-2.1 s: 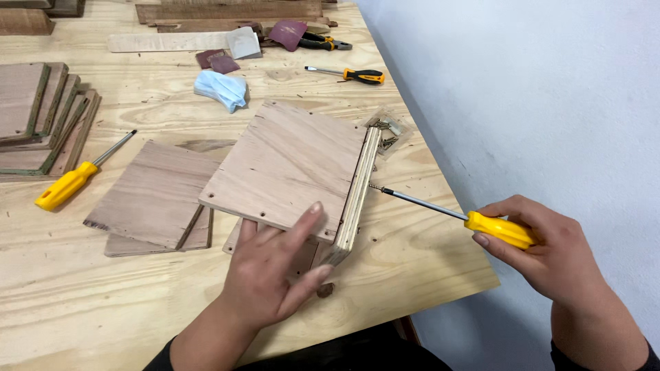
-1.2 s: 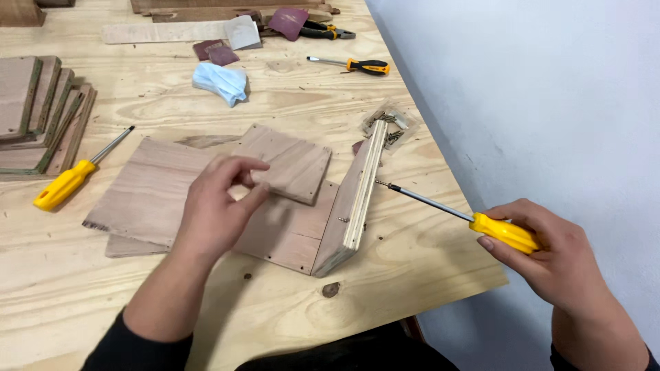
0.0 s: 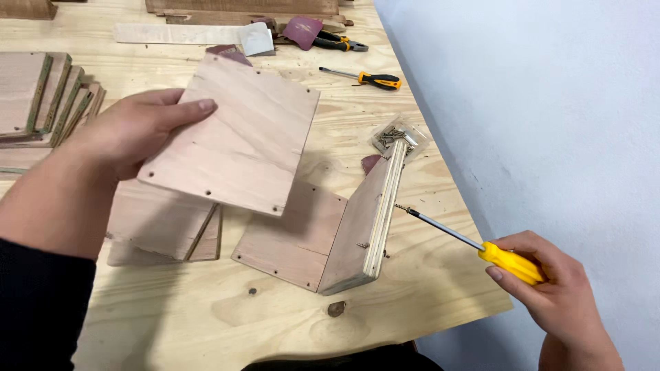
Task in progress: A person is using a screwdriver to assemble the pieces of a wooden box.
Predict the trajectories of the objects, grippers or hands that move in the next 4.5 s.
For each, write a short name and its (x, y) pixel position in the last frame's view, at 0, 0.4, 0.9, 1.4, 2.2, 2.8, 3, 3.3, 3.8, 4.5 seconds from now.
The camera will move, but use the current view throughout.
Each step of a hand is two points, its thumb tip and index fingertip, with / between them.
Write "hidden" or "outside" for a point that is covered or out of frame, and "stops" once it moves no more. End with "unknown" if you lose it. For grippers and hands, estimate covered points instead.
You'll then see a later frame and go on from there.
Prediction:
yellow-handled screwdriver: (491, 253) (489, 251) (489, 251) (488, 251) (488, 251) (492, 249) (495, 250) (498, 245) (495, 241) (487, 224)
square plywood panel with drilled holes: (233, 134) (286, 167) (297, 187) (298, 184) (304, 187) (303, 183) (304, 180) (305, 178) (301, 177) (299, 171)
L-shaped plywood box assembly: (351, 235) (351, 235) (351, 235) (351, 235) (351, 235) (373, 227) (374, 226) (372, 224) (369, 223) (370, 215)
brass wood screw: (400, 207) (399, 208) (400, 210) (399, 209) (399, 209) (398, 209) (399, 208) (397, 206) (393, 206) (390, 194)
left hand: (223, 116)/(228, 119) (259, 139)/(263, 114) (274, 150)/(276, 119) (276, 147)/(275, 115) (280, 149)/(276, 111) (281, 145)/(276, 105) (282, 144)/(276, 103) (284, 141)/(282, 100) (282, 142)/(280, 99) (277, 137)/(269, 96)
right hand: (492, 270)/(494, 251) (490, 269)/(493, 251) (489, 269)/(493, 250) (489, 270)/(492, 250) (488, 270)/(490, 250) (488, 262)/(493, 246) (489, 254)/(501, 241) (491, 244)/(507, 228) (496, 244)/(503, 236) (485, 232)/(490, 219)

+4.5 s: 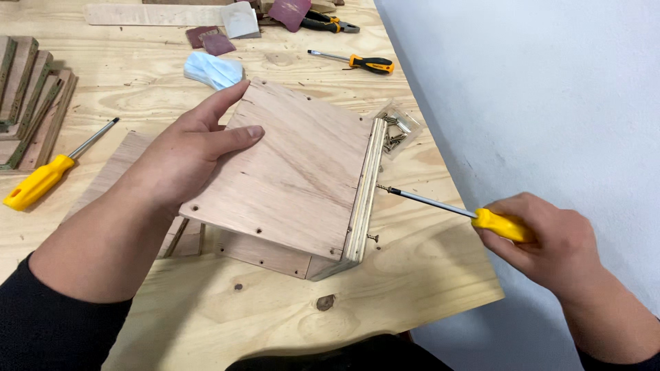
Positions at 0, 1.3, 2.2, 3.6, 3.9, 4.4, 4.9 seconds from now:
yellow-handled screwdriver: (483, 218) (471, 201) (461, 197) (469, 187) stops
square plywood panel with drilled holes: (284, 166) (279, 159) (273, 151) (272, 145) (274, 147) stops
L-shaped plywood box assembly: (359, 213) (354, 203) (352, 198) stops
brass wood screw: (383, 188) (376, 177) (371, 172) stops
left hand: (257, 130)/(250, 84) (251, 126)/(242, 83) (248, 120)/(239, 75) (244, 114)/(233, 71) (245, 115)/(233, 74) (250, 113)/(240, 72) (253, 111)/(245, 71)
right hand: (481, 227)/(487, 213) (465, 208)/(463, 199) (462, 203)/(461, 214) (459, 189)/(471, 168) stops

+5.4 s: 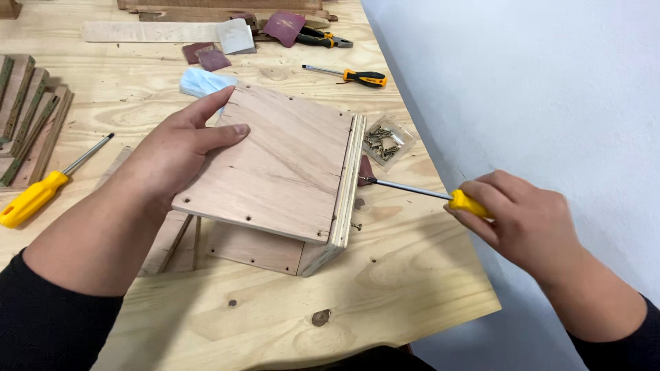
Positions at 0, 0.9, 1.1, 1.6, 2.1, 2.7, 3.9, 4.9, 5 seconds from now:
yellow-handled screwdriver: (458, 200) (451, 203) (458, 197) (453, 202) (448, 200) (456, 193) (456, 191) (450, 175) (451, 183)
right hand: (455, 209)/(464, 200) (453, 205)/(444, 213) (453, 204)/(456, 189) (455, 207)/(456, 194) (447, 215)/(452, 202) (457, 196)/(463, 187) (452, 193)/(457, 173) (450, 185)/(457, 170) (451, 185)/(454, 169)

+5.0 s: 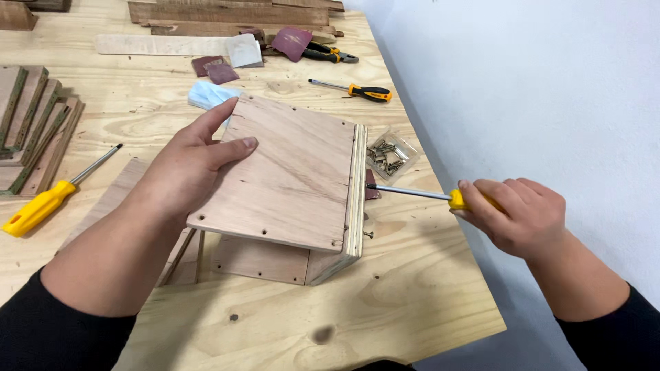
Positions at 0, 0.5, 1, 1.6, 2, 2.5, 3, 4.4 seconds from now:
yellow-handled screwdriver: (456, 199) (456, 191) (452, 204) (436, 203) (475, 207) (469, 250) (477, 251) (455, 252)
L-shaped plywood box assembly: (354, 213) (354, 209) (350, 208) (341, 207) stops
left hand: (251, 140)/(239, 99) (249, 139)/(240, 100) (249, 138)/(237, 97) (242, 132)/(232, 91) (241, 134)/(236, 105) (241, 141)/(251, 126) stops
right hand: (456, 201)/(459, 186) (455, 206)/(453, 184) (451, 210)/(450, 197) (439, 204)/(425, 222) (473, 223)/(466, 214) (468, 248)/(475, 234) (474, 249)/(482, 236) (459, 264)/(444, 249)

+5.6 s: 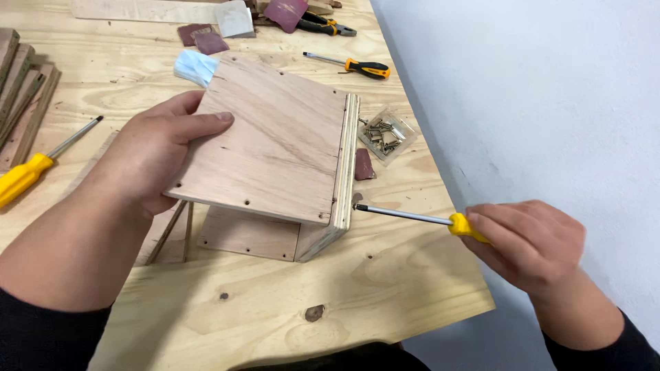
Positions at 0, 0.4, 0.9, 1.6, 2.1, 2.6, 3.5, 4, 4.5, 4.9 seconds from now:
yellow-handled screwdriver: (459, 224) (454, 220) (448, 221) (447, 224) (446, 221) (451, 219) (462, 214) (460, 219) stops
square plywood panel with drilled holes: (263, 140) (264, 140) (264, 139) (261, 137) (259, 137) (264, 139) (249, 146) (251, 145) (250, 141) (260, 141)
L-shaped plywood box assembly: (343, 185) (344, 186) (344, 185) (342, 183) (340, 183) (346, 185) (334, 183) (338, 169) (340, 190) (344, 187)
brass wood screw: (355, 207) (354, 207) (355, 207) (352, 203) (350, 202) (359, 205) (373, 199) (368, 202) (361, 205) (363, 206)
left hand: (229, 118)/(238, 102) (228, 118)/(238, 101) (230, 118)/(240, 98) (226, 117)/(235, 100) (222, 117)/(233, 97) (223, 120)/(235, 96) (302, 223)/(318, 192) (339, 223)/(354, 196) (322, 217)/(338, 140) (241, 139)/(254, 109)
right hand: (459, 230)/(467, 214) (457, 229)/(464, 213) (455, 220)/(449, 231) (454, 235)/(451, 209) (459, 228)/(451, 219) (462, 223)/(454, 218) (473, 224)/(461, 215) (467, 227)/(459, 218) (463, 231)/(458, 218) (458, 221)/(459, 211)

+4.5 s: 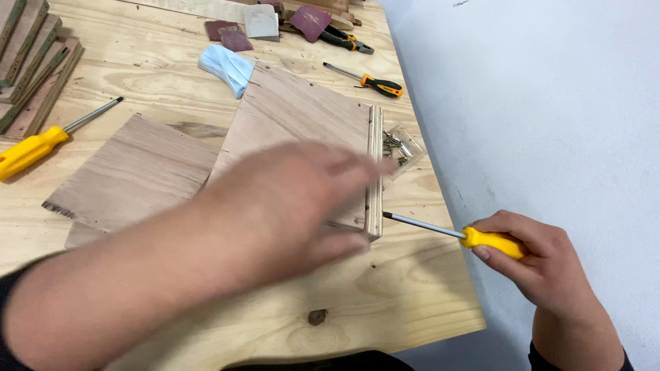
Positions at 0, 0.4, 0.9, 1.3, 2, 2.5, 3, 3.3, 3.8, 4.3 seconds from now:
yellow-handled screwdriver: (470, 237) (468, 234) (469, 248) (460, 238) (468, 177) (457, 178) (450, 171) (444, 165) stops
L-shaped plywood box assembly: (374, 196) (374, 194) (369, 193) (368, 194) (359, 187) (348, 190) stops
brass wood screw: (391, 130) (391, 130) (391, 130) (391, 130) (391, 130) (391, 130) (388, 126) (384, 124) (382, 122) (378, 124)
left hand: (354, 219)/(377, 148) (286, 136)/(294, 109) (275, 132)/(276, 105) (276, 130)/(277, 107) (299, 82)/(284, 75) (301, 90)/(275, 70) (301, 90)/(275, 70) (301, 93)/(276, 72) (299, 93)/(274, 72) (296, 91)/(272, 70)
right hand: (475, 248)/(471, 236) (471, 239)/(471, 229) (472, 252)/(477, 239) (469, 242)/(463, 253) (470, 190)/(476, 172) (455, 189)/(463, 172) (451, 178)/(460, 163) (448, 173)/(445, 161) (450, 167)/(442, 161) (450, 158)/(436, 163)

